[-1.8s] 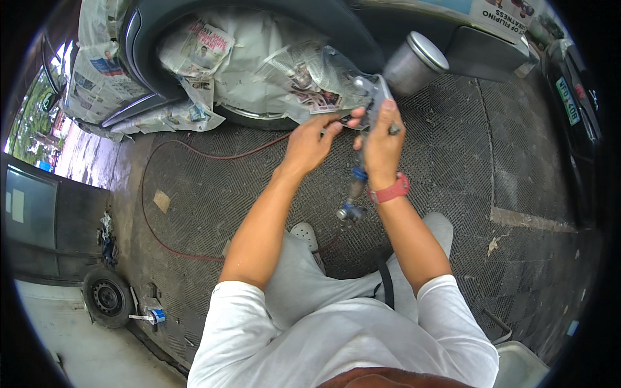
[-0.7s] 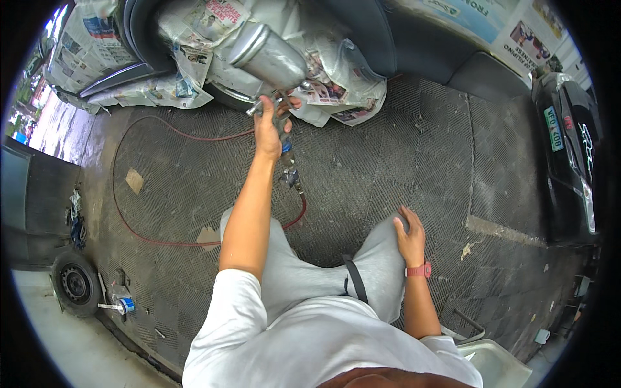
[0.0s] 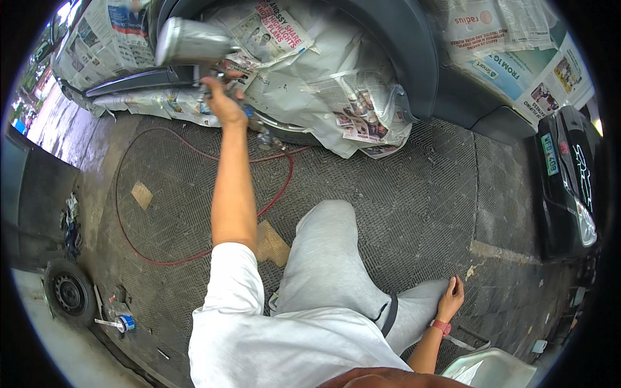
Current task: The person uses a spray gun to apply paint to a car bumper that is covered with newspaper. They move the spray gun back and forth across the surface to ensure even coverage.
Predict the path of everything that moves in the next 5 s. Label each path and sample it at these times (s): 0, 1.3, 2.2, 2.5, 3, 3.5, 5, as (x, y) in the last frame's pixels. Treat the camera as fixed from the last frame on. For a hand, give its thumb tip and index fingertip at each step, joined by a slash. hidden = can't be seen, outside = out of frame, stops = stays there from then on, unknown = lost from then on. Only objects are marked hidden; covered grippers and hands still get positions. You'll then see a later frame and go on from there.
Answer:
silver paint spray gun with cup: (213, 70) (126, 30) outside outside (440, 25) (475, 173) (421, 152)
red air hose: (206, 254) (230, 246) (192, 255) (196, 265) (273, 294) (258, 355) (222, 222)
left hand: (200, 79)/(222, 66) (111, 27)/(133, 28) outside/(131, 2) outside (452, 20)/(420, 38) (469, 188)/(441, 148) (224, 217)/(220, 222)
right hand: (454, 279)/(458, 275) (450, 272)/(455, 268) (442, 267)/(447, 263) (441, 263)/(447, 259) (440, 260)/(445, 256) (455, 227)/(466, 176) (416, 165)/(419, 141)

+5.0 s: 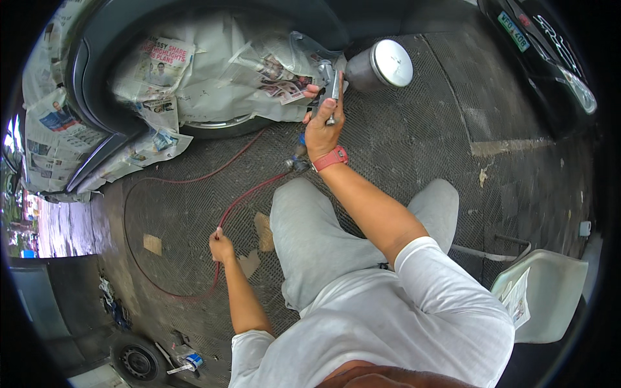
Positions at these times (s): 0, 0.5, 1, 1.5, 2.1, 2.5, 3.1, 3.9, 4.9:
silver paint spray gun with cup: (338, 82) (403, 94) (467, 70) (408, 44) (485, 58) (507, 86) (459, 86) (454, 72) (445, 69)
red air hose: (219, 233) (255, 185) (278, 173) (279, 165) (294, 161) (302, 140) (369, 174) (408, 106) (389, 119)
left hand: (218, 228)/(218, 234) (273, 175)/(262, 177) (294, 170)/(279, 170) (296, 162)/(284, 162) (310, 159)/(298, 160) (315, 144)/(303, 142) (313, 154)/(308, 152) (416, 98)/(394, 97) (399, 107)/(375, 111)
right hand: (332, 98)/(336, 73) (403, 101)/(398, 88) (472, 77)/(450, 69) (426, 47)/(393, 37) (496, 66)/(472, 55) (519, 79)/(499, 69) (460, 97)/(456, 83) (460, 80)/(445, 69) (446, 79)/(440, 68)

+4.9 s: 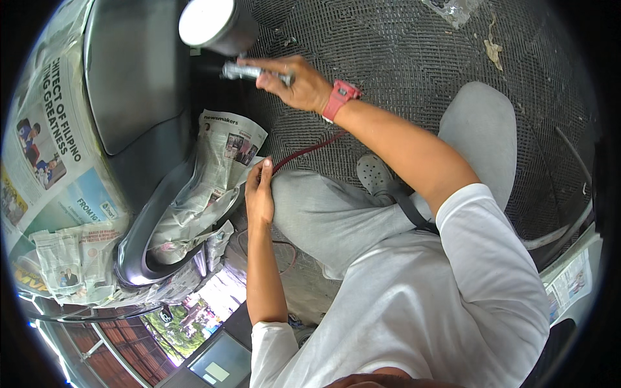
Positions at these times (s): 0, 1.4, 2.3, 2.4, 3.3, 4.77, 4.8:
silver paint spray gun with cup: (243, 64) (218, 111) (173, 112) (171, 129) (135, 155) hidden hidden
red air hose: (279, 165) (288, 157) (314, 137) (317, 136) (317, 126) (319, 118) (319, 119)
left hand: (267, 160)/(268, 160) (275, 147)/(279, 151) (312, 140)/(311, 133) (312, 140)/(311, 134) (316, 129)/(316, 125) (320, 120)/(319, 116) (320, 120)/(319, 117)
right hand: (254, 82)/(240, 65) (232, 120)/(226, 107) (173, 122)/(189, 103) (170, 136)/(186, 122) (125, 169)/(149, 133) unknown

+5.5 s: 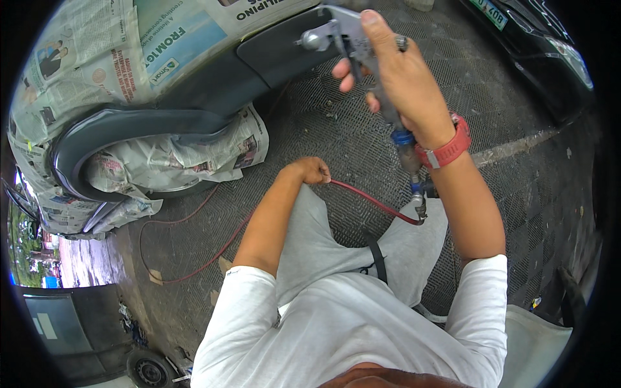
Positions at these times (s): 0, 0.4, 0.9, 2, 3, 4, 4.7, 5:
silver paint spray gun with cup: (349, 29) (447, 18) (435, 50) (454, 75) outside (505, 1) (515, 2) outside
red air hose: (326, 179) (329, 177) (317, 163) (373, 131) outside (422, 1) (417, 3) outside
left hand: (327, 182)/(326, 179) (331, 177)/(329, 177) (317, 162)/(313, 160) (380, 146)/(366, 139) (441, 24)/(407, 41) (305, 25)/(320, 39) (294, 27)/(310, 34) (291, 20)/(305, 26)
right hand: (365, 14)/(336, 38) (463, 4)/(427, 17) (449, 50)/(424, 51) (460, 60)/(446, 56) outside (517, 6)/(493, 6) (525, 1)/(504, 10) unknown

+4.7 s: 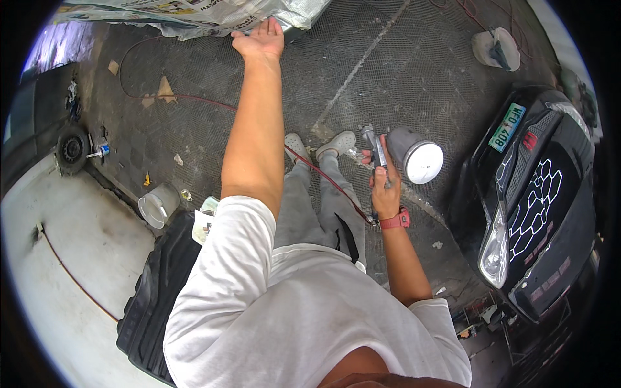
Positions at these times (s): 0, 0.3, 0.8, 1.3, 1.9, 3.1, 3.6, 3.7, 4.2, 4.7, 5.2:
silver paint spray gun with cup: (390, 151) (376, 141) (317, 65) (261, 62) (278, 62) (329, 46) (284, 57) (267, 58) (404, 65) (359, 66) (366, 60)
red air hose: (225, 105) (222, 107) (212, 125) (195, 134) (197, 135) (207, 134) (199, 136) (199, 139) (280, 204) (247, 208) (255, 192)
left hand: (231, 32)/(260, 22) (231, 28)/(258, 18) (308, 136)/(328, 134) (275, 124)/(288, 120) (291, 123)/(302, 122) (259, 181)/(262, 181) (264, 186)/(264, 185) (270, 190)/(270, 189) (294, 204)/(290, 202) (266, 211)/(254, 208) (273, 194)/(259, 190)
right hand: (380, 163)/(380, 138) (370, 158)/(368, 127) (310, 73)/(314, 60) (259, 62)/(255, 73) (281, 60)/(273, 71) (340, 36)/(315, 46) (284, 54)/(276, 64) (269, 54)/(262, 64) (417, 65)/(398, 55) (375, 65)/(342, 65) (374, 60)/(353, 60)

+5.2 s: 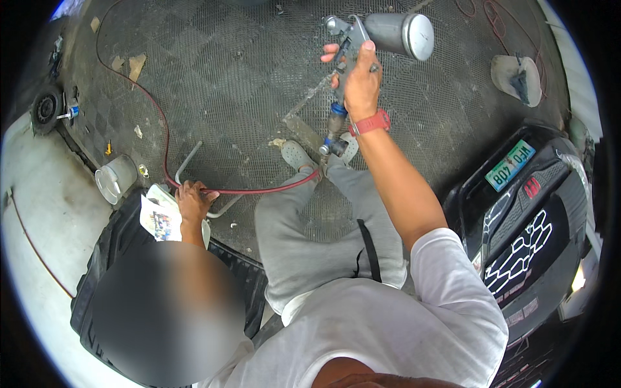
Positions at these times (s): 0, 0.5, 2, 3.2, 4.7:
silver paint spray gun with cup: (359, 39) (341, 41) (241, 27) (314, 44) (285, 51)
red air hose: (196, 190) (222, 133) (233, 90) (247, 86) (253, 82)
left hand: (217, 195)/(202, 187) (243, 135)/(231, 129) (249, 91)/(240, 87) (263, 92)/(257, 87) (272, 88)/(266, 83)
right hand: (370, 40)/(338, 37) (358, 51)/(322, 30) (230, 42)/(236, 28) (318, 56)/(305, 39) (290, 60)/(273, 39)

